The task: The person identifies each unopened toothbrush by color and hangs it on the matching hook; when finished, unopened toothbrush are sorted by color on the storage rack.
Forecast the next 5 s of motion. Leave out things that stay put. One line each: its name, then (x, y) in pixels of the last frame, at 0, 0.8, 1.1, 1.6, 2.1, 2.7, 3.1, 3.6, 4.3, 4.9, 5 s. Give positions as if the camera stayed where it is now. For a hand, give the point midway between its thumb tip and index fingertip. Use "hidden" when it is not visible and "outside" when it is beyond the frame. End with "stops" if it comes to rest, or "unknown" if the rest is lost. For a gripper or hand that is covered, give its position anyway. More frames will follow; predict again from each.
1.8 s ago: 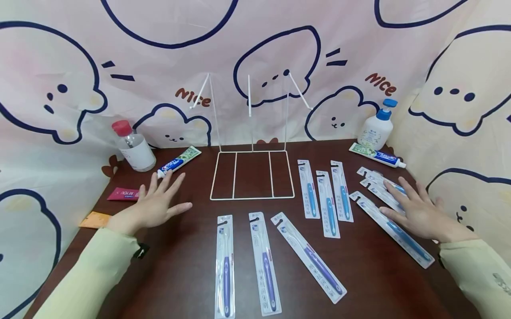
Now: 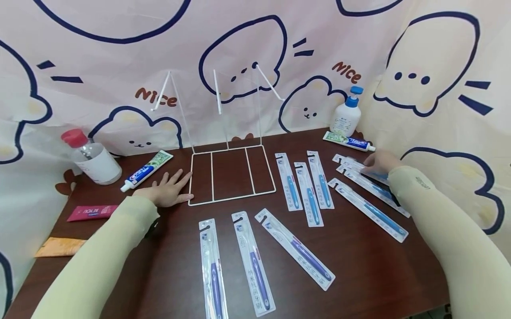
packaged blue toothbrush: (368, 172) (371, 156) (335, 138) (290, 136) (281, 129) (265, 106) (263, 101) stops
packaged blue toothbrush: (373, 190) (373, 190) (373, 190) (373, 190) (373, 190) (373, 190) (373, 190) (373, 190) (374, 187) (380, 170) (379, 161)
right hand: (358, 168) (358, 155) (328, 140) (284, 138) (273, 126) (257, 101) (256, 99) (278, 109) (355, 178) (363, 165) (359, 155)

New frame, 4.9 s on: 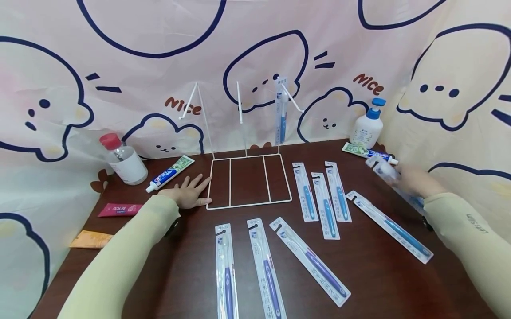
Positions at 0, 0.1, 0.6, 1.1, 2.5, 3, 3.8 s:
packaged blue toothbrush: (399, 184) (397, 175) (322, 154) (299, 143) (282, 116) stops
right hand: (383, 177) (378, 168) (314, 145) (292, 134) (285, 123) (328, 167) (368, 212)

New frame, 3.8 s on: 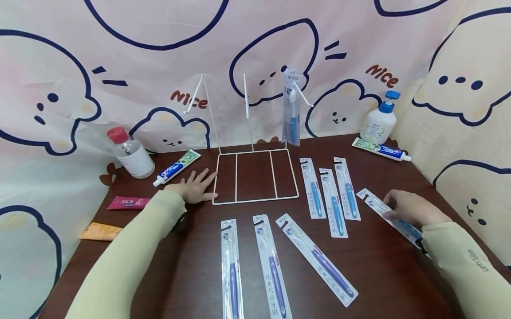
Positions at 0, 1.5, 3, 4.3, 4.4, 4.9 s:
packaged blue toothbrush: (396, 222) (326, 148) (293, 116) stops
packaged blue toothbrush: (347, 188) (347, 188) (347, 188) (352, 189) (360, 190) (371, 194)
right hand: (379, 211) (319, 141) (285, 105) (344, 179) (348, 179) (357, 184)

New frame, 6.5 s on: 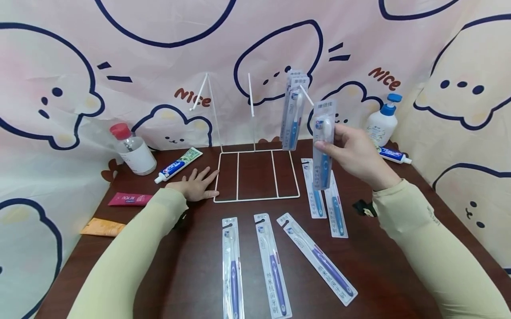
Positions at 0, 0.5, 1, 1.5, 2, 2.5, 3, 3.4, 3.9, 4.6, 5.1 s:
packaged blue toothbrush: (323, 145) (313, 137) (299, 122) (297, 119) stops
packaged blue toothbrush: (334, 204) (334, 204) (334, 204) (334, 204) (334, 204) (355, 205) (363, 191) (352, 161) (319, 145) (307, 129) (304, 124)
right hand: (313, 138) (302, 127) (291, 114) (296, 129) (325, 178) (342, 193) (350, 184) (344, 152) (311, 136) (298, 120) (296, 118)

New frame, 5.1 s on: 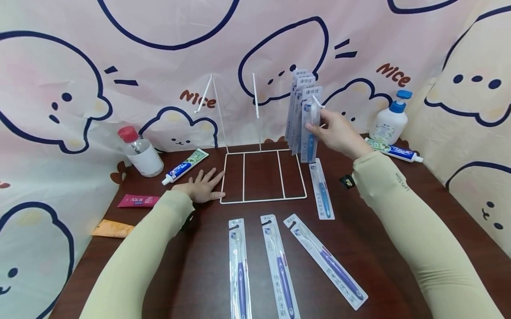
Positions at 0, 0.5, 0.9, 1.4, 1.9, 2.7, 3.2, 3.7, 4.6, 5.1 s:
packaged blue toothbrush: (321, 189) (321, 189) (321, 190) (337, 185) (350, 163) (323, 142) (317, 134) (312, 128) stops
packaged purple toothbrush: (325, 260) (325, 260) (325, 260) (325, 260) (325, 260) (325, 260) (325, 260) (325, 260) (325, 260) (331, 250)
right hand: (301, 118) (313, 159) (311, 178) (325, 176) (338, 156) (313, 133) (307, 126) (302, 121) (304, 223) (318, 242)

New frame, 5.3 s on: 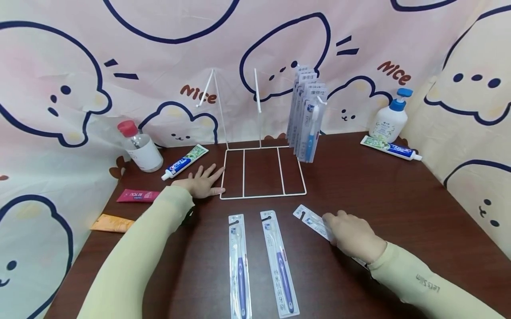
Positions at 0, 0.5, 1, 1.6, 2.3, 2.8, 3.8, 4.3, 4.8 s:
packaged purple toothbrush: (336, 237) (322, 203) (276, 162) (265, 145) (261, 113) (259, 105) (255, 105) stops
packaged purple toothbrush: (279, 262) (279, 262) (279, 262) (279, 262) (279, 262) (279, 262) (278, 262) (296, 247) (295, 200)
right hand: (326, 232) (316, 207) (268, 165) (256, 146) (254, 114) (254, 107) (269, 234) (281, 234) (287, 202)

